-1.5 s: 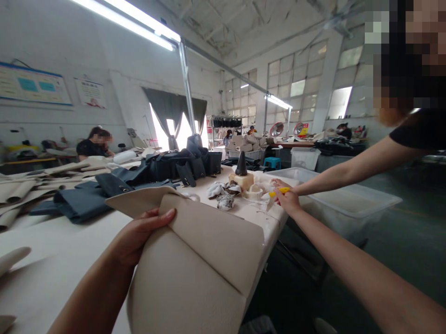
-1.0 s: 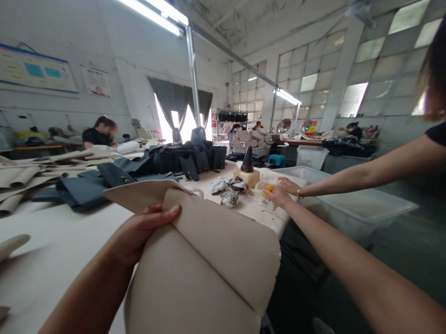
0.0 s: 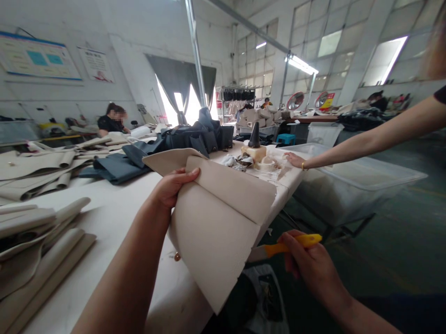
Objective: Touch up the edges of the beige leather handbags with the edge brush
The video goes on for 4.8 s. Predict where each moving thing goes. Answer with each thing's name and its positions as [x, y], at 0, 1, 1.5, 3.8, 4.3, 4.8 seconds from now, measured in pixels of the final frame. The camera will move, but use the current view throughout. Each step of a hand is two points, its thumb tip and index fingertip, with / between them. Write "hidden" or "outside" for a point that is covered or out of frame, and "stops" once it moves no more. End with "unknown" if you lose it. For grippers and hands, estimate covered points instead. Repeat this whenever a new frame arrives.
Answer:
beige leather handbag: [215, 221] [215, 218] [211, 231] [217, 199] [221, 213] [217, 220]
yellow-handled edge brush: [282, 247] [282, 263] [309, 263] [288, 160] [322, 200] [302, 216]
left hand: [201, 173]/[202, 173] [202, 174]/[202, 173] [201, 175]/[198, 174] [176, 175]/[177, 171] [188, 180]/[189, 181] [187, 187]/[187, 186]
right hand: [282, 234]/[278, 246] [282, 248]/[277, 260] [314, 253]/[302, 258] [283, 155]/[283, 161] [325, 188]/[319, 196] [305, 207]/[298, 214]

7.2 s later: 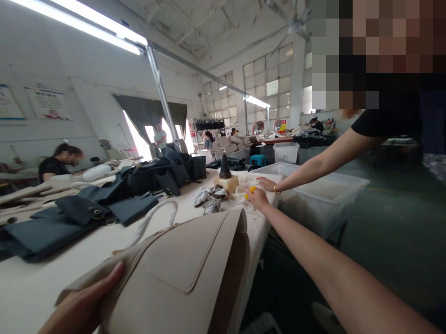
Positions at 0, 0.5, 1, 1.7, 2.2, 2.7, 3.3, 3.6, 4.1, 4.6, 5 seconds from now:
beige leather handbag: [178, 278] [185, 309] [181, 312] [183, 308] [185, 307] [185, 310] [182, 313] [181, 312] [180, 295] [182, 305] [187, 302]
yellow-handled edge brush: [249, 192] [291, 267] [279, 310] outside outside [282, 328] [276, 277] [289, 263] [261, 188] [257, 199] [297, 310]
left hand: [126, 264]/[131, 260] [140, 266]/[143, 264] [138, 266]/[143, 265] [138, 266]/[142, 265] [138, 265]/[143, 267] [138, 265]/[145, 266] [141, 267]/[145, 268] [140, 268]/[146, 266] [139, 267]/[143, 266] [142, 266]/[146, 268] [139, 268]/[148, 265]
right hand: [247, 188]/[249, 195] [292, 255]/[291, 261] [281, 288]/[280, 295] outside outside [284, 317]/[277, 318] [276, 275]/[272, 278] [290, 255]/[283, 257] [259, 184]/[259, 192] [261, 191]/[261, 200] [296, 284]/[294, 294]

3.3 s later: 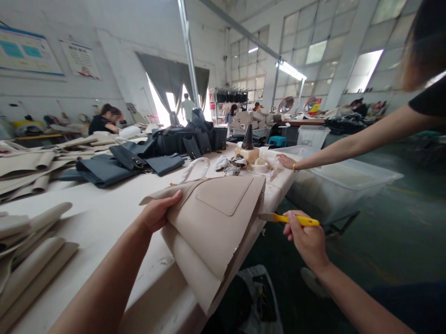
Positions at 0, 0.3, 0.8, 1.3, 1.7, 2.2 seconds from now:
beige leather handbag: [213, 227] [211, 227] [211, 218] [212, 224] stops
yellow-handled edge brush: [287, 219] [299, 212] [281, 161] [277, 169] [299, 239] [275, 286]
right hand: [288, 216]/[282, 221] [303, 205]/[295, 209] [280, 157]/[279, 164] [282, 162]/[280, 170] [303, 223]/[299, 231] [278, 274]/[270, 282]

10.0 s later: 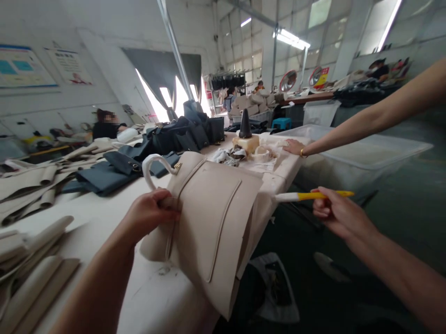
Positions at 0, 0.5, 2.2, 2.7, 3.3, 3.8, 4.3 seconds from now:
beige leather handbag: [208, 223] [207, 222] [214, 207] [210, 210] [209, 221] [208, 223] [211, 222]
yellow-handled edge brush: [310, 196] [290, 238] [272, 141] [278, 143] [303, 188] [284, 258] [284, 269]
right hand: [315, 188]/[313, 193] [295, 227]/[288, 235] [268, 134]/[269, 141] [273, 134]/[274, 142] [309, 178]/[306, 185] [287, 244]/[280, 253] [281, 252]/[274, 263]

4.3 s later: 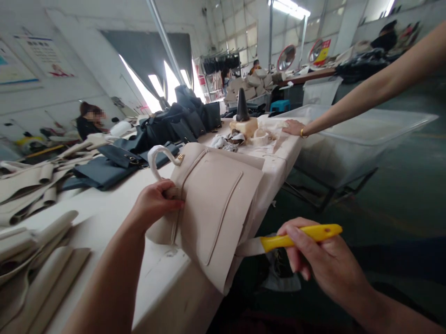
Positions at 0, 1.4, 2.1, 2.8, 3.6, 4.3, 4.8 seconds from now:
beige leather handbag: [213, 204] [208, 204] [206, 203] [197, 206] [200, 210] stops
yellow-handled edge brush: [286, 240] [287, 207] [280, 304] outside outside [271, 307] outside
left hand: [182, 203]/[172, 199] [180, 202]/[172, 197] [177, 206]/[165, 200] [168, 209]/[157, 202] [167, 213]/[158, 204] [167, 212]/[158, 204] [160, 219]/[149, 214]
right hand: [283, 225]/[276, 237] [284, 199]/[280, 212] [296, 316]/[279, 307] outside outside [275, 304]/[262, 301] outside

